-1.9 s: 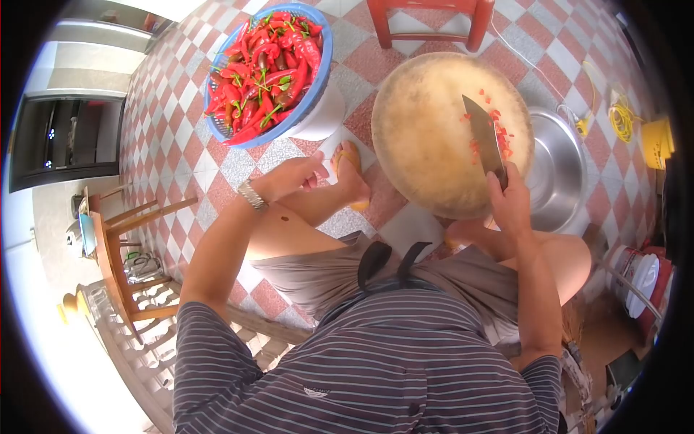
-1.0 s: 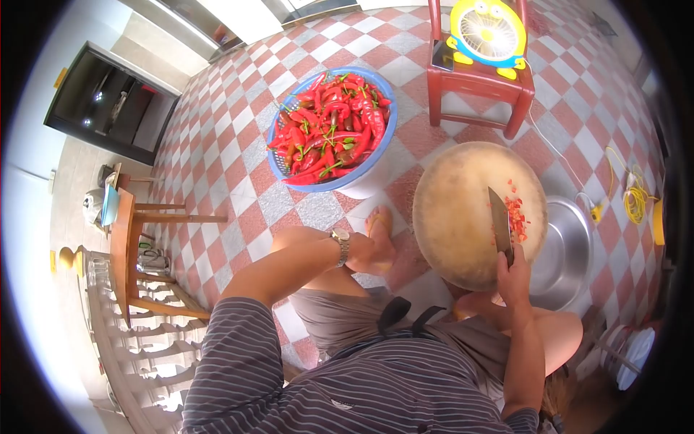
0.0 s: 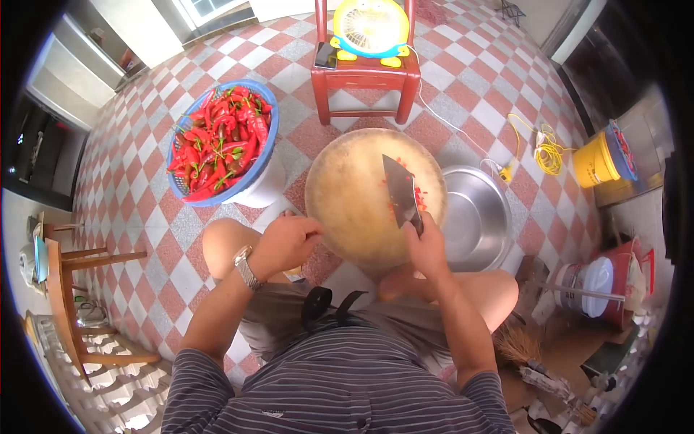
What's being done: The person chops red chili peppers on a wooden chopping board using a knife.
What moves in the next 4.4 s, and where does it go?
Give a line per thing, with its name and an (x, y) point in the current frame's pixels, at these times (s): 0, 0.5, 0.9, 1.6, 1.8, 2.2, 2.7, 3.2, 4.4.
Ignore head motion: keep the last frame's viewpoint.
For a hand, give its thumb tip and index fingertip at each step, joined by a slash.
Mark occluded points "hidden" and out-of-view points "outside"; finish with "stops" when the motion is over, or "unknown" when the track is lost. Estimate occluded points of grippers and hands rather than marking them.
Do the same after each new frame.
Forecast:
steel cleaver with dark handle: (401, 192) (409, 207) (412, 220) (401, 225) (401, 227) (394, 225) (393, 225) (392, 220) (335, 224)
long red chili pepper: (201, 195) (201, 195) (201, 195) (201, 195) (203, 190) (184, 187) (172, 174) (258, 196) (326, 234)
left hand: (320, 238)/(324, 231) (386, 235)/(406, 209) (386, 225)/(386, 208) (199, 204)/(194, 196) (186, 199)/(185, 195) (169, 189)/(171, 183) (157, 176)/(164, 190) (240, 194)/(248, 216) (318, 239)/(316, 248)
right hand: (407, 224)/(414, 212) (410, 239)/(413, 243) (414, 250)/(418, 256) (400, 255)/(402, 256) (400, 257)/(402, 256) (394, 254)/(397, 256) (394, 254)/(397, 255) (392, 253)/(396, 253) (352, 248)/(359, 243)

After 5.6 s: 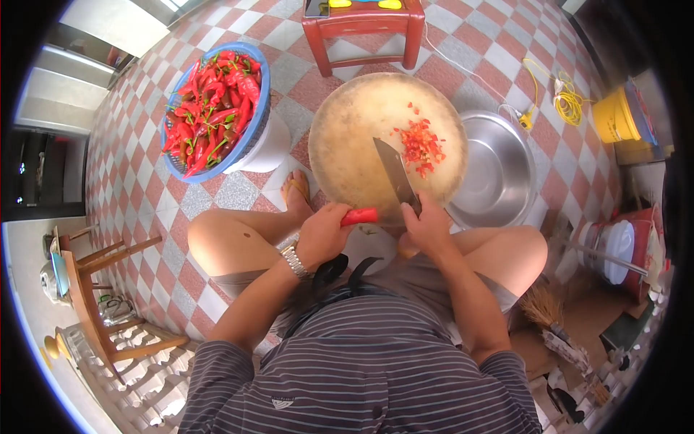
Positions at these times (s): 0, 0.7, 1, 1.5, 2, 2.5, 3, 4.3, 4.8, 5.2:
steel cleaver with dark handle: hidden (398, 171) (391, 173) (393, 177) (378, 168) (356, 136) (394, 169) (368, 163) (396, 115) (425, 167)
long red chili pepper: (359, 217) (366, 161) (362, 159) (362, 158) (356, 152) (352, 152) (363, 163) (346, 150) (353, 160) (345, 138)
left hand: (355, 223)/(351, 213) (371, 193)/(378, 177) (377, 190)/(379, 175) (376, 190)/(376, 174) (374, 189)/(375, 175) (375, 189)/(376, 172) (377, 196)/(380, 184) (369, 192)/(373, 182) (378, 199)/(379, 182) (365, 176)/(368, 168)

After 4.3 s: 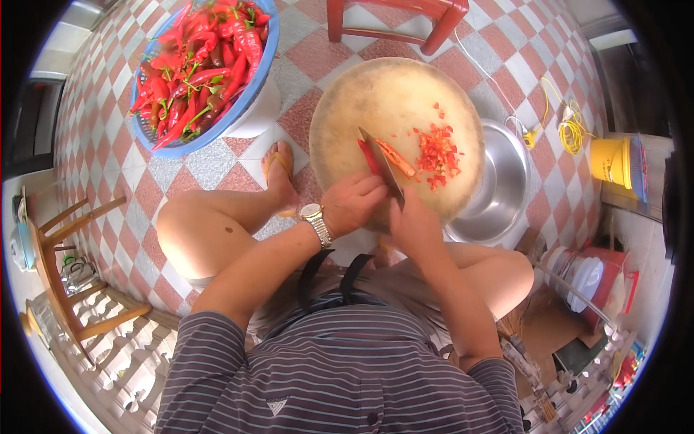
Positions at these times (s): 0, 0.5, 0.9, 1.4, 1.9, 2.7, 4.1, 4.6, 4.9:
steel cleaver with dark handle: (381, 165) (434, 125) (445, 187) (449, 187) (425, 200) (421, 196) (454, 191) (461, 185) (455, 188)
long red chili pepper: (371, 158) (382, 177) (376, 145) (377, 148) (377, 148) (377, 148) (377, 148) (377, 148) (381, 157)
left hand: (377, 200)/(384, 191) (386, 210)/(393, 193) (375, 181)/(381, 173) (389, 191)/(400, 189) (391, 213)/(404, 203) (397, 203)/(410, 190) (400, 186)/(412, 176) (397, 168)/(407, 164) (343, 159)/(352, 157)
right hand: (392, 202)/(402, 197) (433, 170)/(441, 157) (446, 225)/(452, 212) (445, 225)/(451, 215) (437, 236)/(443, 224) (436, 232)/(443, 223) (453, 230)/(461, 218) (453, 225)/(461, 215) (450, 223)/(458, 212)

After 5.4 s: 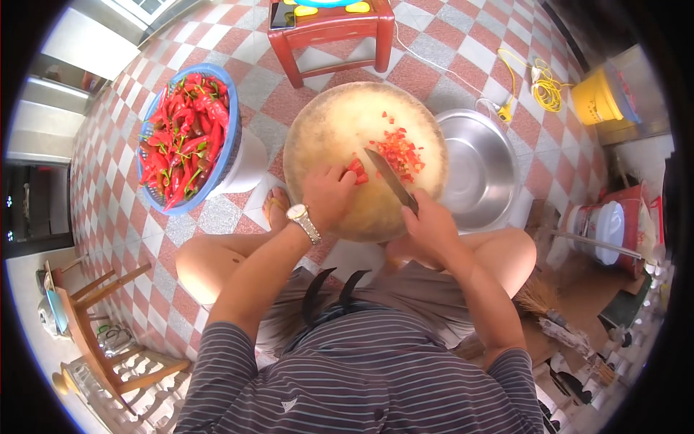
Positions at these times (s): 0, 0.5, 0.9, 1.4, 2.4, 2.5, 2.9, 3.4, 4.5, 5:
steel cleaver with dark handle: (389, 177) (370, 176) (367, 172) (357, 177) (349, 170) (347, 168) (367, 173) (365, 176) (358, 183) (359, 177)
long red chili pepper: (356, 170) (353, 171) (353, 169) hidden hidden hidden (351, 172) (351, 170) (345, 184) (349, 177)
right hand: (405, 208)/(412, 197) (385, 204)/(393, 194) (382, 206)/(389, 199) (380, 213)/(383, 207) (374, 205)/(375, 197) (374, 201)/(375, 193) (391, 212)/(393, 204) (385, 211)/(391, 201) (390, 215)/(389, 208) (388, 209)/(390, 202)

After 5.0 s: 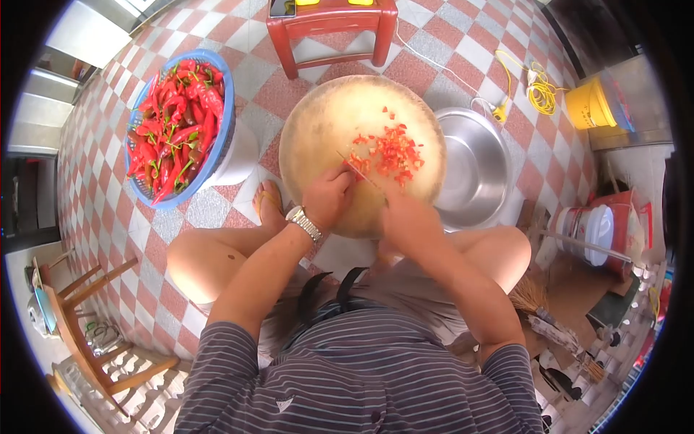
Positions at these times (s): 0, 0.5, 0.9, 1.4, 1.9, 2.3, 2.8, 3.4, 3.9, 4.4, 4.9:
steel cleaver with dark handle: (360, 173) (359, 177) (353, 167) (351, 170) (354, 169) (353, 168) (354, 169) (350, 175) stops
left hand: (353, 180)/(354, 176) (353, 180)/(352, 178) (352, 182)/(350, 179) (353, 182)/(352, 175) (349, 189)/(345, 175) (343, 192)/(343, 178) (342, 192)/(346, 183) (343, 189)/(348, 182) (343, 189)/(347, 183) (343, 189)/(345, 185) (343, 192)/(341, 186)
right hand: (390, 206)/(391, 199) (385, 204)/(384, 197) (383, 200)/(381, 186) (373, 201)/(376, 191) (376, 197)/(380, 188) (374, 199)/(379, 187) (373, 199)/(380, 189) (377, 210)/(379, 202) (376, 203)/(376, 193) stops

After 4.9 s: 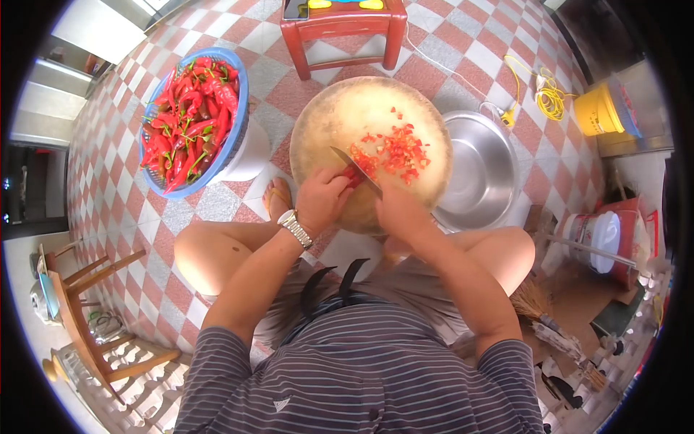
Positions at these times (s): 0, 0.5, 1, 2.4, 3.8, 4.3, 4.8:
steel cleaver with dark handle: (357, 170) (353, 172) (351, 168) (346, 174) (346, 182) (343, 185) (341, 187)
long red chili pepper: (351, 176) (351, 177) (350, 177) (346, 181) (343, 187) stops
left hand: (350, 187)/(348, 181) (345, 191)/(345, 190) (346, 189)/(346, 185) (344, 191)/(349, 186) (338, 198)/(342, 194) stops
right hand: (378, 198)/(383, 187) (376, 203)/(382, 192) (372, 199)/(379, 192) (372, 203)/(374, 196) (369, 212)/(376, 204) (369, 213)/(374, 204) (364, 215)/(371, 207)

